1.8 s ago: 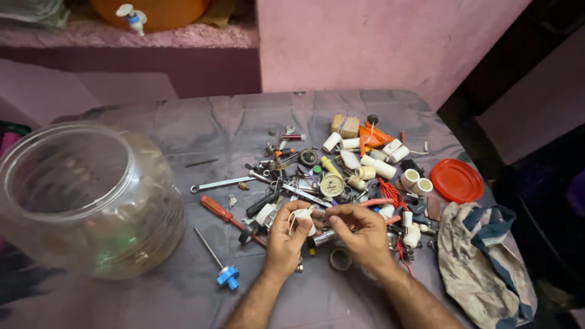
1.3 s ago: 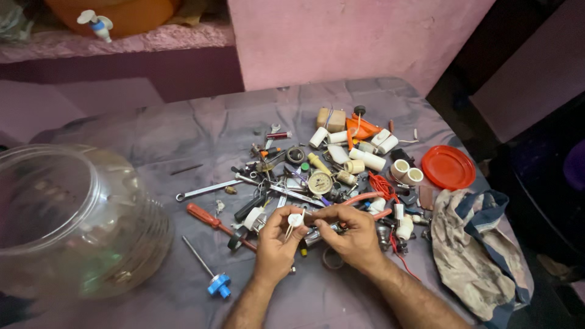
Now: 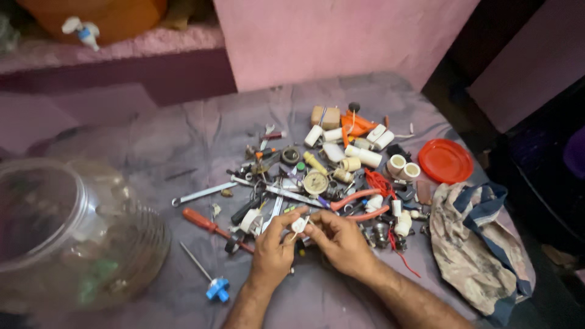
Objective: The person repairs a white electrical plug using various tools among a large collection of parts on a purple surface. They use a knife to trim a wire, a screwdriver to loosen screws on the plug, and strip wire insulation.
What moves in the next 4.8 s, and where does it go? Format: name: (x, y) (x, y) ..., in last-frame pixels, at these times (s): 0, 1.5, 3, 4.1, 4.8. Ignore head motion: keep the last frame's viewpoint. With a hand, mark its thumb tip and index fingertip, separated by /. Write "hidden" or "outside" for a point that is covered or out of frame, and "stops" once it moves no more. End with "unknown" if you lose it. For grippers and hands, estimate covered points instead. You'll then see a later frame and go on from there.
white cylindrical plug part with wires: (299, 225) (301, 225) (279, 226) (249, 222) (255, 227)
left hand: (295, 229)/(296, 215) (304, 231)/(300, 217) (275, 218)/(277, 211) (252, 211)/(246, 208) (257, 215)/(253, 212)
right hand: (310, 226)/(308, 231) (317, 218)/(319, 238) (358, 187)/(358, 178) (337, 221)/(336, 214) (413, 216)/(412, 208)

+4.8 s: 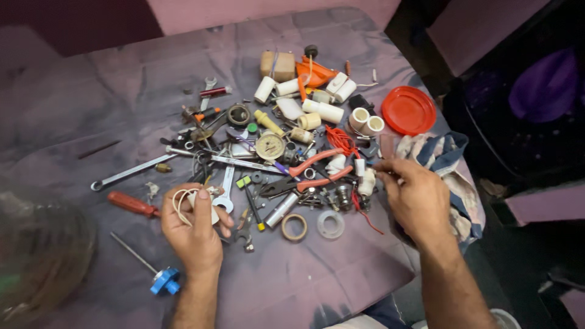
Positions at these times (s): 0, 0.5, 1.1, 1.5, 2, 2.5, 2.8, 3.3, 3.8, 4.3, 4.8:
white cylindrical plug part with wires: (203, 207) (231, 208) (280, 228) (283, 232) (264, 237) (248, 231) (249, 229) (240, 212) (233, 212) (259, 229) (262, 226)
black-handled screwdriver: (199, 174) (199, 174) (199, 174) (199, 174) (192, 175) (184, 177) (180, 153) (262, 127) (332, 125) (282, 203) (288, 203)
red-handled pliers: (306, 175) (306, 175) (283, 187) (275, 186) (293, 179) stops
left hand: (203, 192)/(198, 189) (245, 201)/(237, 194) (293, 228)/(286, 214) (296, 232)/(289, 218) (281, 233)/(280, 228) (246, 211)/(258, 212) (249, 211)/(259, 213) (248, 207)/(251, 203) (251, 199)/(248, 201) (285, 222)/(272, 200) (287, 217)/(280, 202)
right hand: (379, 176)/(378, 168) (361, 206)/(366, 181) (285, 193)/(271, 163) (283, 184)/(274, 159) (210, 191)/(196, 179) (204, 180)/(192, 165) (195, 174)/(188, 147) (263, 142)/(255, 128) (338, 136)/(336, 117) (301, 194)/(297, 185) (304, 181)/(302, 183)

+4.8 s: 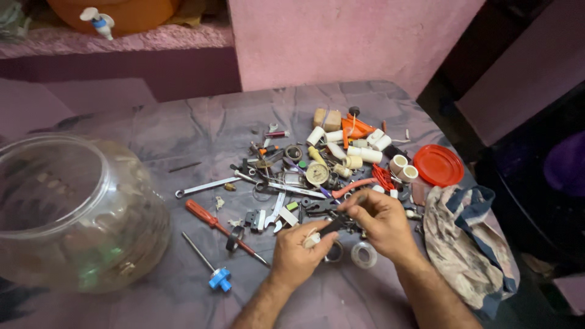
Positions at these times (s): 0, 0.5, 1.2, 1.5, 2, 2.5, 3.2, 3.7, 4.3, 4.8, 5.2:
white cylindrical plug part with wires: (311, 240) (301, 236) (309, 242) (305, 241) (302, 240) (273, 220) (276, 218) (275, 222) (274, 224) stops
black-handled screwdriver: (334, 225) (321, 222) (330, 228) (324, 229) (323, 229) (351, 220) (333, 237) (334, 242) (329, 242) (323, 245) (324, 248)
left hand: (333, 235)/(328, 222) (324, 230)/(321, 220) (327, 239)/(323, 222) (327, 238)/(322, 221) (324, 239)/(321, 224) (287, 209)/(289, 210) (283, 212)/(286, 208) (276, 213)/(285, 213) (275, 215)/(281, 213) (275, 216)/(282, 216) (274, 217)/(283, 218)
right hand: (349, 207)/(347, 209) (397, 164)/(389, 157) (361, 224)/(342, 211) (374, 192)/(372, 182) (341, 213)/(338, 210) (340, 215)/(335, 199) (323, 240)/(324, 221) (323, 247)/(329, 230) (321, 241)/(316, 239) (320, 240)/(310, 243) (316, 250)/(314, 236)

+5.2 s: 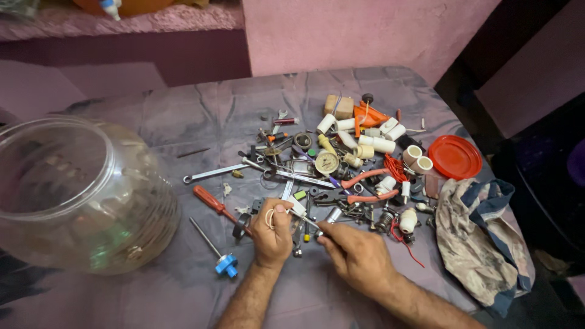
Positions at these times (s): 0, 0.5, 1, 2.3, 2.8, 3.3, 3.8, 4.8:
white cylindrical plug part with wires: (279, 215) (277, 216) (276, 218) (280, 214) (298, 211) (304, 218) (303, 216) (296, 212)
black-handled screwdriver: (331, 239) (338, 243) (328, 236) (338, 242) (329, 236) (355, 234) (349, 226) (350, 233)
small white wire connector: (297, 207) (296, 208) (295, 209) (297, 208) (306, 214) (317, 220) (314, 215) hidden
left hand: (281, 206)/(289, 207) (280, 206)/(290, 207) (280, 207)/(290, 210) (282, 212)/(288, 202) (285, 205)/(303, 197) (322, 225)/(298, 199) (320, 220)/(303, 198) (307, 210)/(310, 206)
right hand: (322, 241)/(322, 226) (331, 229)/(320, 239) (324, 238)/(324, 228) (323, 245)/(326, 232) (332, 246)/(331, 231) (342, 232)/(343, 218) (347, 229)/(338, 220) (346, 233)/(339, 228)

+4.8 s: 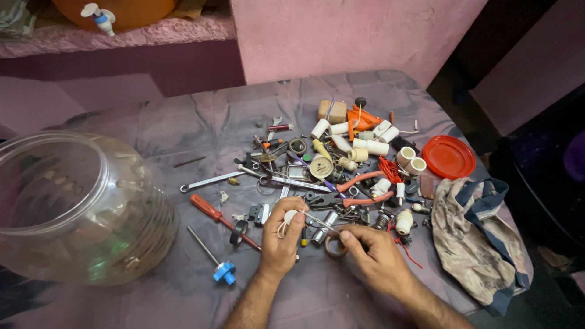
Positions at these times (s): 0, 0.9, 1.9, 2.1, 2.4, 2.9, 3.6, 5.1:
white cylindrical plug part with wires: (291, 218) (290, 218) (286, 215) (287, 215) (287, 214) (288, 217) (297, 222) (307, 230)
black-handled screwdriver: (346, 237) (344, 240) (347, 230) (348, 228) (351, 229) (352, 228) (339, 226) (340, 223)
right hand: (342, 237)/(335, 232) (339, 233)/(329, 235) (334, 231)/(342, 218) (334, 227)/(341, 218) (334, 230)/(343, 214) (338, 228)/(340, 218) (322, 229)/(322, 226) (325, 226)/(324, 218)

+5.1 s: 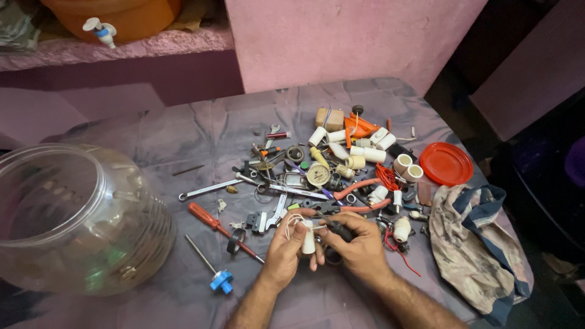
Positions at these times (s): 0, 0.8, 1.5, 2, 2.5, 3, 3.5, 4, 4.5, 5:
white cylindrical plug part with wires: (307, 238) (315, 222) (306, 223) (238, 225) (38, 225) (13, 222) (184, 317) (220, 306) (304, 286) (318, 283)
black-handled screwdriver: (340, 230) (345, 230) (345, 228) (340, 233) (343, 239) (339, 238) (205, 210) (278, 232) (337, 294) (351, 287)
small white wire connector: (319, 224) hidden hidden hidden hidden hidden (163, 220) hidden hidden hidden
left hand: (298, 223)/(314, 216) (314, 229)/(311, 214) (302, 222)/(303, 207) (224, 219)/(230, 210) outside outside (160, 312)/(167, 301) (203, 307)/(214, 284) (300, 290)/(311, 274) (332, 285)/(322, 264)
right hand: (325, 233)/(323, 225) (329, 230)/(331, 230) (331, 228)/(333, 222) (325, 230)/(327, 222) (327, 237)/(329, 229) (322, 236)/(324, 230) (173, 225)/(177, 205) (262, 240)/(246, 229) (333, 297)/(328, 289) (345, 290)/(338, 281)

